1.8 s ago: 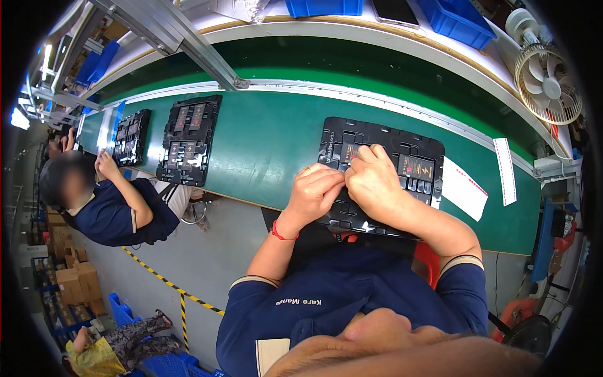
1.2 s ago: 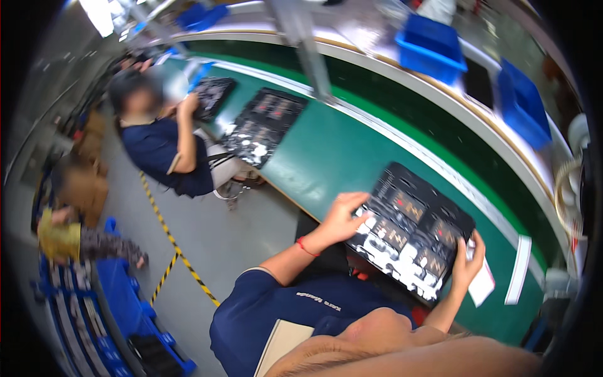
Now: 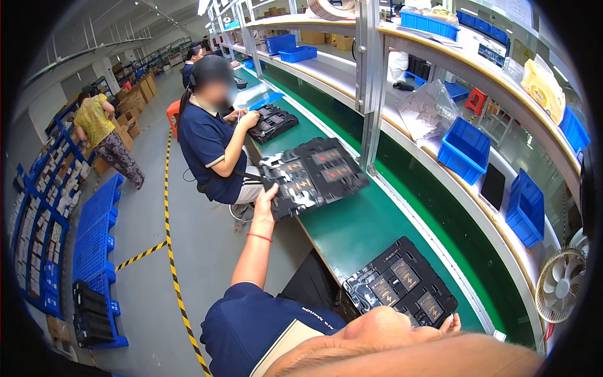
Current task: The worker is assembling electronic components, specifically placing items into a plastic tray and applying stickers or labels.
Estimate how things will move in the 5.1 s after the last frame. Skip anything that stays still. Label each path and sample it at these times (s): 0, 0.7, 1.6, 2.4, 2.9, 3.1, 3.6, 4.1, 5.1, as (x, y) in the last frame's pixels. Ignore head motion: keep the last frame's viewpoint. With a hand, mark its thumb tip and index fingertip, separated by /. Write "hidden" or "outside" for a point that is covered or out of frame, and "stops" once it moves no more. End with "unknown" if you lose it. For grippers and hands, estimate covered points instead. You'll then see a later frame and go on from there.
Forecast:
black plastic battery tray: (314, 176) (309, 167) (327, 174) stops
black phone battery: (298, 185) (301, 173) (323, 185) stops
white sheet of red stickers: (454, 343) (454, 343) (455, 341) (457, 340) (459, 333) (471, 328) stops
left hand: (277, 185)/(279, 176) (290, 174)/(265, 174) (411, 299)/(426, 295) (405, 302)/(428, 295) (413, 304)/(430, 299) (418, 304)/(435, 296) (427, 296)/(429, 294) unknown
right hand: (450, 319)/(455, 314) (447, 320)/(453, 316) (444, 340)/(451, 334) (443, 338)/(449, 336) (444, 344)/(446, 343) (459, 335)/(462, 334) (438, 297)/(453, 279) (435, 299)/(447, 276) (430, 300)/(433, 297)

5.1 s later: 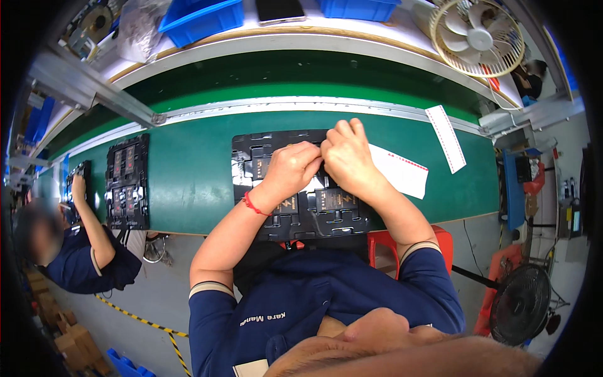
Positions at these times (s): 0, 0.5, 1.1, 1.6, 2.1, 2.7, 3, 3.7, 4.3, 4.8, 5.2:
white sheet of red stickers: (399, 172) (392, 168) (387, 170) (387, 177) (387, 177) (387, 177) (387, 177) (387, 177) (387, 177) (387, 177) (390, 171)
left hand: (319, 159)/(320, 155) (321, 176)/(322, 172) (312, 162)/(314, 153) (325, 211)/(325, 200) (328, 197)/(328, 193) (328, 195)/(328, 191) (328, 194)/(328, 191) (328, 196)/(329, 191) (325, 197)/(327, 191) (329, 209)/(329, 204) (327, 215)/(326, 207)
right hand: (329, 156)/(329, 150) (388, 161)/(390, 151) (394, 172)/(396, 166) (360, 212)/(347, 187) (350, 176)/(351, 166) (337, 188)/(321, 164) (335, 190)/(321, 165) (339, 188)/(329, 163) (340, 197)/(342, 195) (352, 200)/(353, 182) (399, 163)/(399, 156)

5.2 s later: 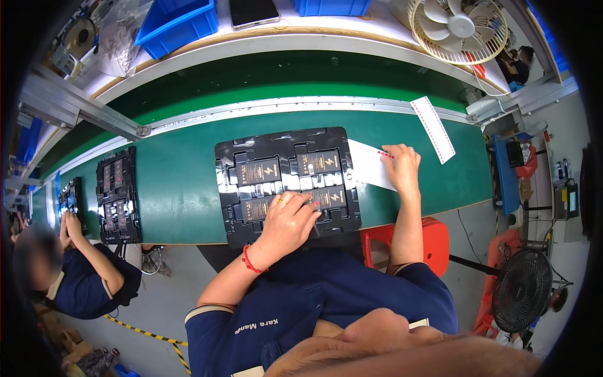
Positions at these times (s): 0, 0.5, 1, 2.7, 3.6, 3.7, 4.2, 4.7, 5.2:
black phone battery: (258, 172) (258, 172) (261, 170) (253, 160) (261, 169) stops
white sheet of red stickers: (377, 166) (373, 164) (359, 175) (359, 175) (374, 166) (373, 166) (387, 169) stops
left hand: (316, 215)/(314, 207) (246, 194)/(247, 185) (246, 183)/(251, 167) (248, 163)/(247, 159) (255, 187)/(246, 177) (255, 187)/(245, 177) (246, 176)/(241, 171) (247, 203)/(244, 199) (259, 207)/(257, 204)
right hand: (386, 157)/(386, 150) (384, 159)/(385, 157) (358, 149)/(361, 147) (254, 158)/(257, 155) (385, 159)/(384, 152) (384, 159)/(382, 153) (392, 163)/(393, 159) (295, 215)/(278, 193) (274, 191)/(270, 166)

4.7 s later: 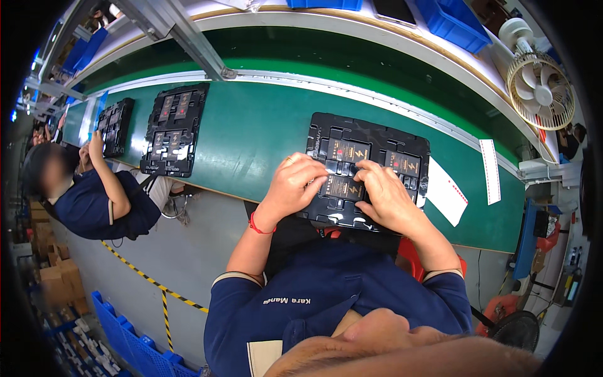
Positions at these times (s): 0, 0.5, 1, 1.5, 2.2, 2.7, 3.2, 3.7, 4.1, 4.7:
black plastic battery tray: (365, 172) (365, 172) (365, 172) (365, 172) (365, 172) (365, 172) (357, 165) (337, 148) (164, 135) (175, 120)
black phone battery: (402, 164) (402, 164) (402, 164) (402, 164) (402, 164) (402, 164) (398, 160) (383, 133) (175, 109) (185, 100)
black phone battery: (394, 198) (394, 198) (394, 198) (394, 198) (394, 198) (394, 198) (392, 193) (383, 170) (163, 150) (177, 136)
black phone battery: (349, 152) (349, 152) (349, 152) (349, 152) (349, 152) (349, 152) (343, 141) (310, 120) (158, 107) (169, 102)
black phone battery: (343, 188) (348, 182) (347, 180) (348, 180) (340, 182) (342, 188) (337, 179) (310, 165) (144, 149) (160, 138)
left hand: (323, 178)/(324, 173) (334, 186)/(335, 182) (333, 177)/(333, 173) (333, 176)/(333, 173) (330, 178)/(332, 173) (315, 185)/(302, 158) (314, 167)/(302, 141) (279, 163)/(276, 138) (153, 167)/(145, 162) (169, 154)/(153, 167)
right hand: (363, 204)/(359, 179) (358, 175)/(362, 151) (342, 168)/(340, 156) (340, 174)/(334, 152) (343, 180)/(344, 177) (407, 182)/(416, 169) (415, 172)/(418, 164) (434, 168)/(428, 161) (428, 166)/(427, 166) (423, 166)/(421, 168)

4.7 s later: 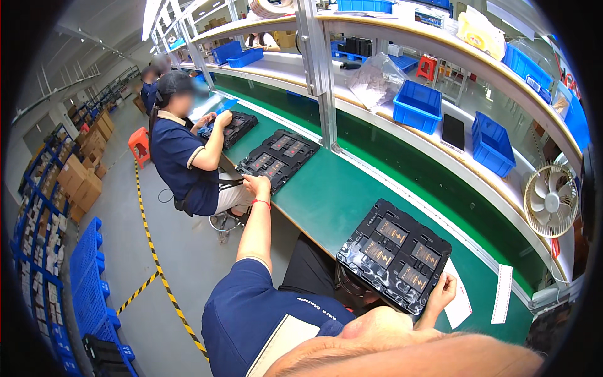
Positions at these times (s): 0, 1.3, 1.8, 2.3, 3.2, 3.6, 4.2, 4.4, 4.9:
white sheet of red stickers: (458, 300) (458, 300) (458, 300) (458, 300) (452, 286) (452, 282) (465, 264) stops
left hand: (260, 177)/(241, 177) (238, 359)/(199, 342) (247, 315)/(221, 298) (342, 275)/(346, 273) (409, 251)/(415, 248) (408, 259)/(419, 250) (421, 243)/(423, 239) stops
right hand: (444, 273)/(442, 276) (273, 271)/(275, 274) (259, 268)/(263, 274) (405, 280)/(405, 275) (456, 293)/(458, 292) (457, 298)/(460, 295) (445, 236)/(444, 236) (434, 238)/(436, 234) (431, 242)/(431, 234)

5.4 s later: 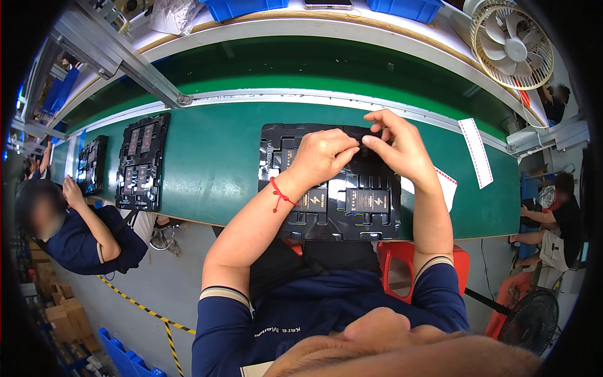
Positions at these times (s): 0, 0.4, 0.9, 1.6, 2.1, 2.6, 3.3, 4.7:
black phone battery: (367, 148) (365, 152) (363, 162) stops
white sheet of red stickers: (442, 187) (442, 187) (442, 187) (426, 178) (444, 190) stops
left hand: (352, 150)/(354, 145) (353, 149)/(355, 144) (350, 175)/(353, 165) (353, 162)/(353, 153) (353, 209)/(353, 198) (355, 201)/(359, 194) (358, 191)/(356, 188) (357, 189)/(357, 186)
right hand: (369, 141)/(370, 123) (368, 149)/(369, 145) (413, 166)/(420, 154) (437, 177)/(438, 176) (387, 214)/(386, 190) (390, 186)/(393, 161) (366, 182)/(360, 163) (365, 184)/(358, 159)

